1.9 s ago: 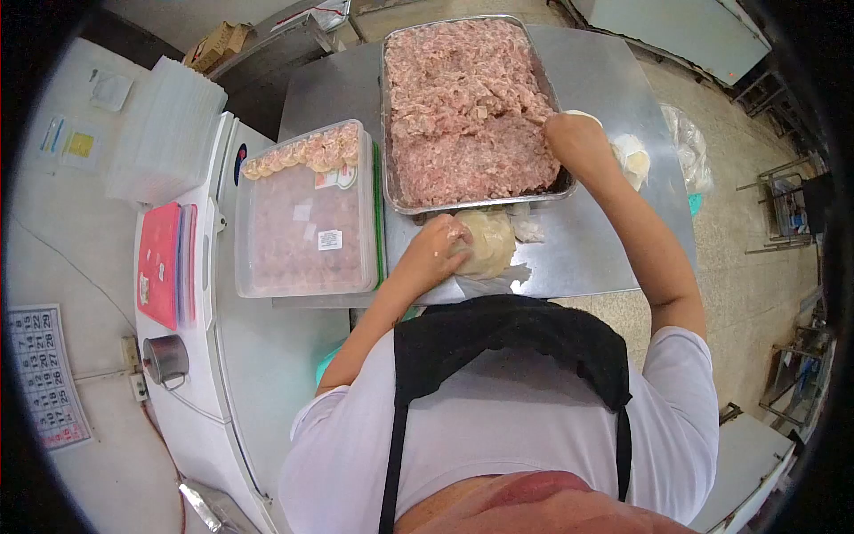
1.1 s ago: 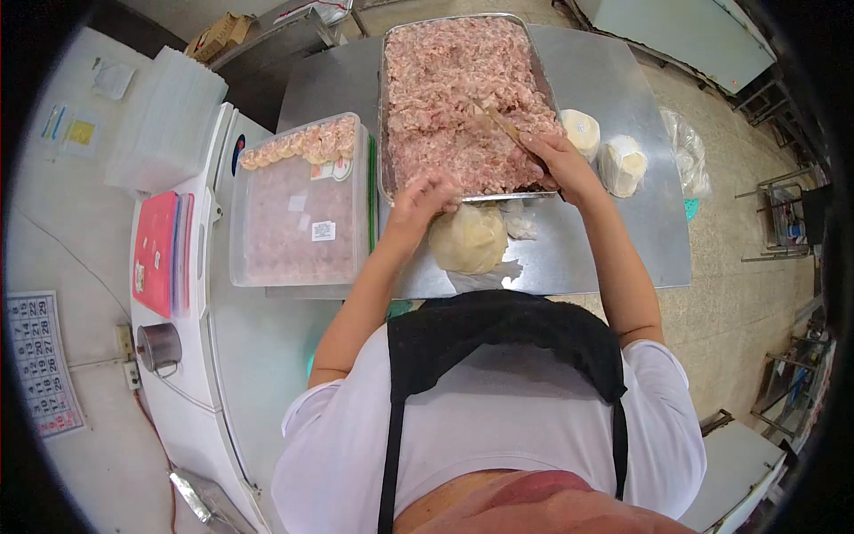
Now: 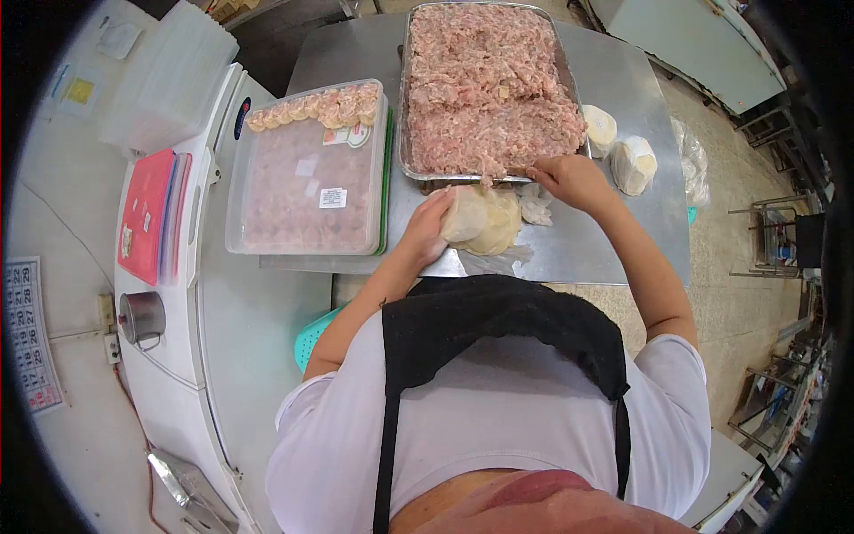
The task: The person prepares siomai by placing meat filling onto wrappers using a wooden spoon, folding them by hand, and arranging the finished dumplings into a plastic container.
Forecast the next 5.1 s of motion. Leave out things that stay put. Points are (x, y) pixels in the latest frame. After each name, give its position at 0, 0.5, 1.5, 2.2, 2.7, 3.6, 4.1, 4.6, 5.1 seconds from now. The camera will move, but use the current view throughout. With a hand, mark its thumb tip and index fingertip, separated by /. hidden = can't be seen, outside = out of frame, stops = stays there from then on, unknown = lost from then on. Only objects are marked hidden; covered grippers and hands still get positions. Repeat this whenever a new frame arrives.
flat spreader utensil: (520, 172) (517, 103) (546, 136) (577, 160) (585, 165) (478, 149) (554, 180) (553, 85) (538, 122)
siomai wrapper / dumpling: (464, 215) (471, 110) (473, 115) (485, 139) (520, 156) (280, 156) (314, 117) stops
left hand: (455, 192)/(467, 186) (435, 81)/(462, 77) (494, 123)/(472, 64) (513, 156)/(491, 124) (545, 182)/(535, 141) (290, 172)/(280, 149) (324, 121)/(301, 82) (464, 214)/(464, 183) (487, 222)/(483, 217)
right hand: (538, 168)/(549, 170) (536, 116)/(522, 121) (584, 152)/(572, 148) (585, 165)/(576, 151) (622, 178)/(609, 164) (499, 174)/(493, 163) (562, 195)/(553, 203) (581, 87)/(589, 91) (558, 129)/(560, 128)

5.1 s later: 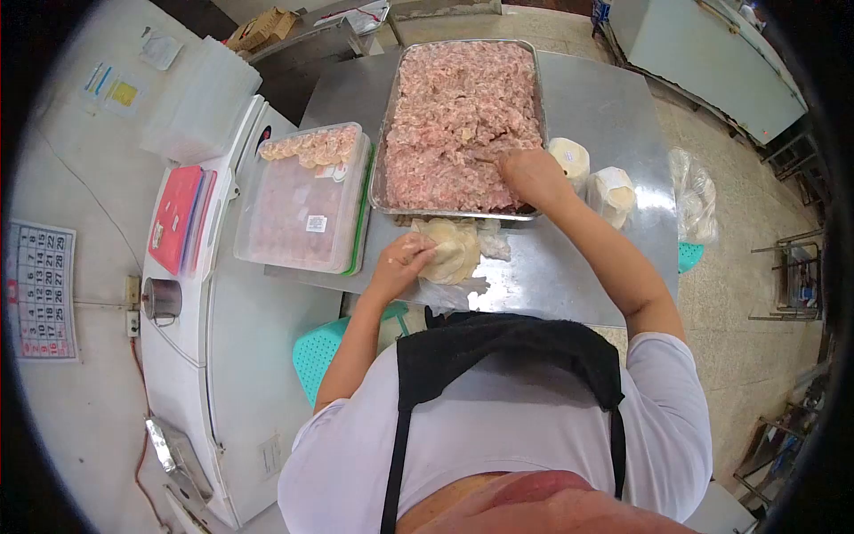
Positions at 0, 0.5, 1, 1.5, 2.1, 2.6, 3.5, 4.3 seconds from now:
flat spreader utensil: (491, 159) (474, 144) (463, 190) (432, 173) (476, 277) (427, 185) (472, 187) (469, 199)
siomai wrapper / dumpling: (442, 248) (419, 218) (351, 170) (370, 145) (349, 163) (387, 168) (432, 178) (436, 191)
siomai wrapper: hidden (464, 291) (464, 291) (464, 291) (451, 274) hidden hidden hidden
left hand: (431, 254)/(430, 249) (405, 217)/(411, 210) (333, 159)/(352, 150) (319, 136)/(364, 117) (313, 153)/(345, 136) (357, 150)/(389, 138) (442, 190)/(444, 167) (450, 206)/(455, 168)
right hand: (510, 165)/(515, 164) (497, 144)/(500, 145) (474, 185)/(487, 194) (460, 189)/(463, 178) (464, 288)/(466, 275) (454, 200)/(453, 186) (502, 190)/(494, 180) (507, 208)/(497, 192)

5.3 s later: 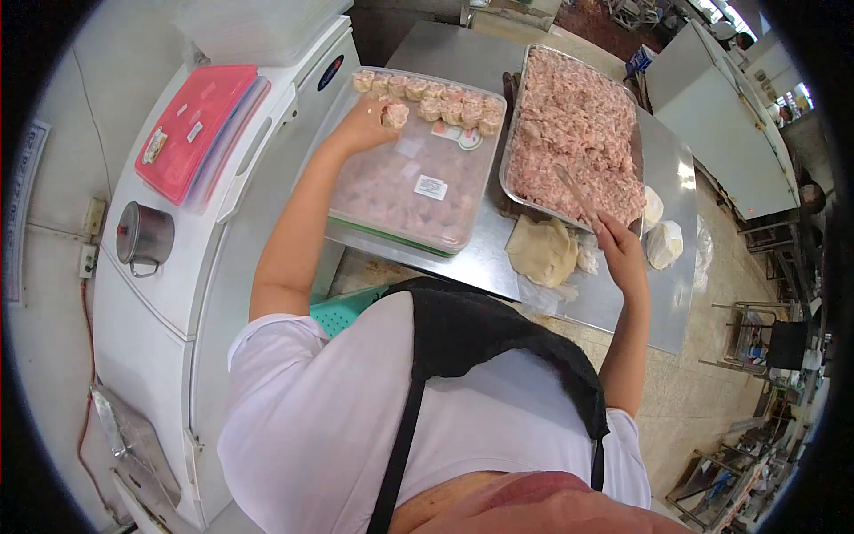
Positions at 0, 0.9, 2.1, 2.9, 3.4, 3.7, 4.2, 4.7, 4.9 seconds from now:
flat spreader utensil: (580, 198) (635, 164) (615, 200) (616, 191) (641, 197) (667, 200) (667, 205) (630, 200) (639, 209)
siomai wrapper / dumpling: (395, 116) (411, 106) stops
siomai wrapper / dumpling: hidden hidden (569, 188) (561, 157) (591, 161) (652, 194) (635, 194) (606, 184) (593, 185)
left hand: (402, 130)/(392, 102) (560, 223)/(569, 198) (567, 196)/(559, 187) (536, 115)/(565, 123) (593, 127)/(594, 134) (661, 204)/(672, 157) (646, 215)/(648, 185) (626, 202)/(605, 171) (610, 208)/(588, 168)
right hand: (597, 223)/(596, 211) (659, 169)/(661, 171) (623, 204)/(626, 209) (638, 213)/(637, 205) (661, 216)/(656, 205) (687, 227)/(675, 214) (684, 226)/(674, 212) (651, 214)/(647, 199) (656, 218)/(652, 206)

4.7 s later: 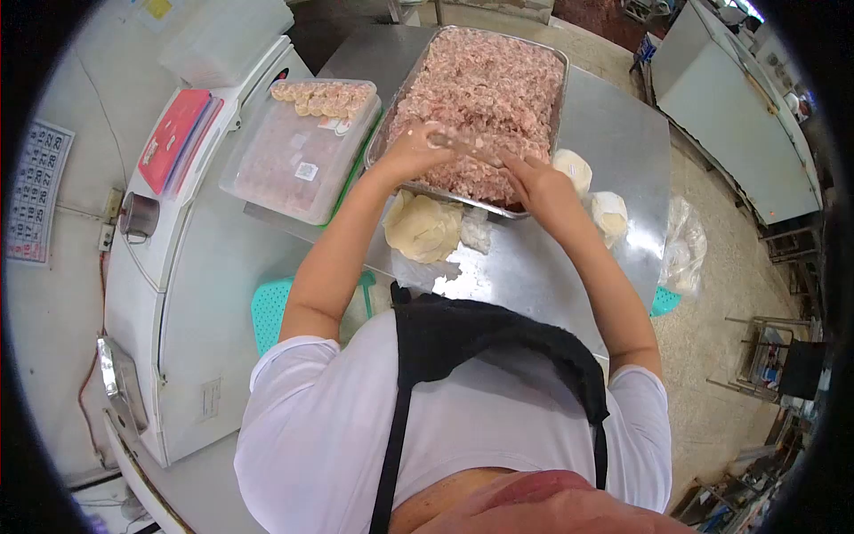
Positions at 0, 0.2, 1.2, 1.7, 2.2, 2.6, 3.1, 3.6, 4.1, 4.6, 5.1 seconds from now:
flat spreader utensil: (478, 154) (516, 168) (364, 118) (450, 159) (402, 148) (441, 167) (504, 174) (406, 144) (310, 143) (481, 245) (516, 165)
siomai wrapper / dumpling: (439, 140) (431, 145) (298, 129) (286, 133) (380, 121) (406, 148) (409, 146) (381, 140) (296, 133) (286, 108) (288, 107)
left hand: (462, 155)/(451, 129) (449, 166)/(432, 130) (307, 147)/(312, 121) (286, 151)/(301, 121) (382, 147)/(392, 113) (411, 176)/(426, 140) (419, 167)/(418, 136) (389, 159)/(392, 121) (298, 155)/(308, 113) (289, 112)/(282, 84) (305, 128)/(304, 97)
right hand: (513, 167)/(510, 151) (541, 177)/(541, 164) (378, 128)/(395, 124) (460, 160)/(475, 170) (412, 166)/(419, 158) (465, 182)/(467, 170) (528, 190)/(528, 176) (440, 167)/(442, 147) (328, 161)/(336, 142) (471, 258)/(476, 250) (526, 167)/(541, 178)

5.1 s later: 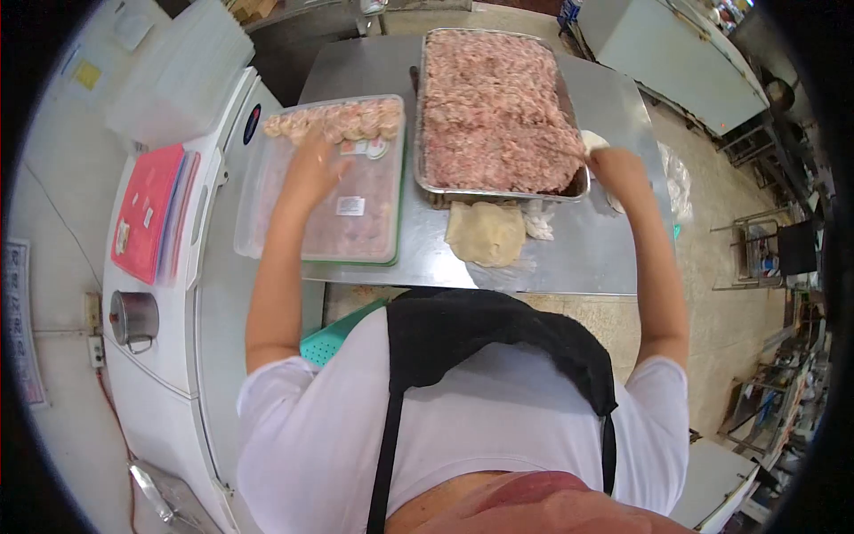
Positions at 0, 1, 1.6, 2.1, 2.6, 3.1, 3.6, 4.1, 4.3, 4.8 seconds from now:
flat spreader utensil: (576, 155) hidden (536, 141) (504, 144) (540, 133) (537, 119) (555, 151) (555, 162) (538, 155) (479, 172)
siomai wrapper / dumpling: hidden (478, 210) (466, 206) (461, 122) (488, 126) (471, 118) (494, 147) (507, 159) (498, 148) (442, 162)
left hand: (344, 156)/(338, 119) (476, 196)/(475, 196) (472, 200)/(483, 203) (413, 93)/(460, 92) (463, 83)/(492, 91) (493, 132)/(480, 96) (518, 161)/(496, 118) (527, 170)/(518, 139) (524, 163)/(510, 144) (462, 187)/(463, 136)
right hand: (589, 155)/(599, 162) (555, 167)/(555, 170) (540, 130)/(528, 150) (526, 157)/(525, 147) (579, 146)/(574, 133) (562, 120)/(562, 121) (582, 152)/(577, 161) (585, 165)/(573, 154) (575, 162)/(569, 146) (519, 187)/(509, 173)

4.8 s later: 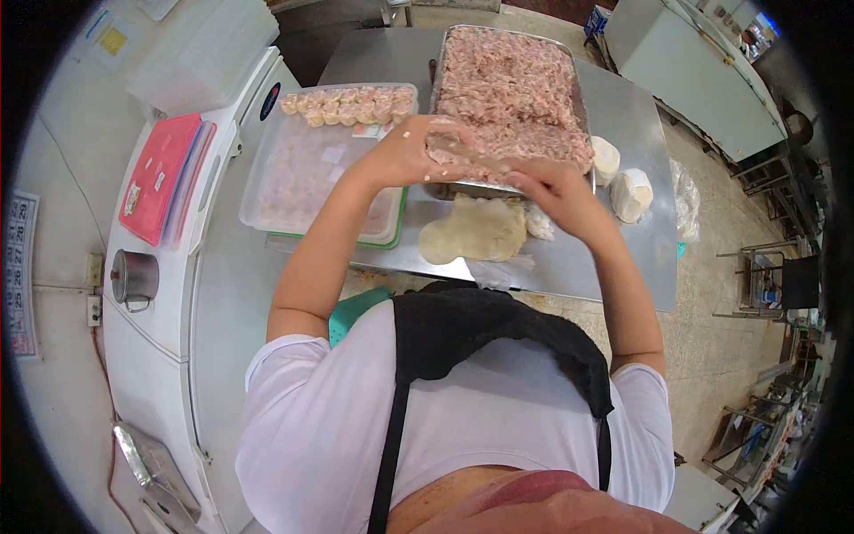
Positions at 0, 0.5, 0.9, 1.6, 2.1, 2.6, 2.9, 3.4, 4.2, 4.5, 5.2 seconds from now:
flat spreader utensil: (480, 160) (374, 122) (442, 146) (545, 165) (564, 134) (563, 140) (577, 119) (536, 150) (538, 145) (531, 170) (522, 151)
siomai wrapper / dumpling: (446, 148) (327, 137) (293, 134) (299, 115) stops
siomai wrapper / dumpling: (440, 242) (440, 242) (440, 242) (440, 242) (440, 242) (451, 220) (460, 184) (448, 181) (465, 179) (484, 167) (470, 120)
left hand: (462, 173)/(468, 125) (352, 159)/(350, 122) (303, 148)/(295, 120) (309, 113)/(304, 72) (471, 222)/(464, 198) (446, 221)/(442, 221) (448, 170)/(458, 159) (448, 167)/(454, 165) (472, 154)/(476, 164) (481, 142)/(494, 141) (437, 87)/(472, 88)
right hand: (518, 179)/(510, 165) (402, 141)/(405, 124) (462, 173)/(464, 159) (556, 199)/(548, 196) (582, 136)/(586, 136) (582, 151)/(581, 153) (595, 122)/(595, 125) (549, 155)/(553, 159) (558, 151)/(564, 155) (543, 167)/(547, 176) (543, 167)/(539, 159)

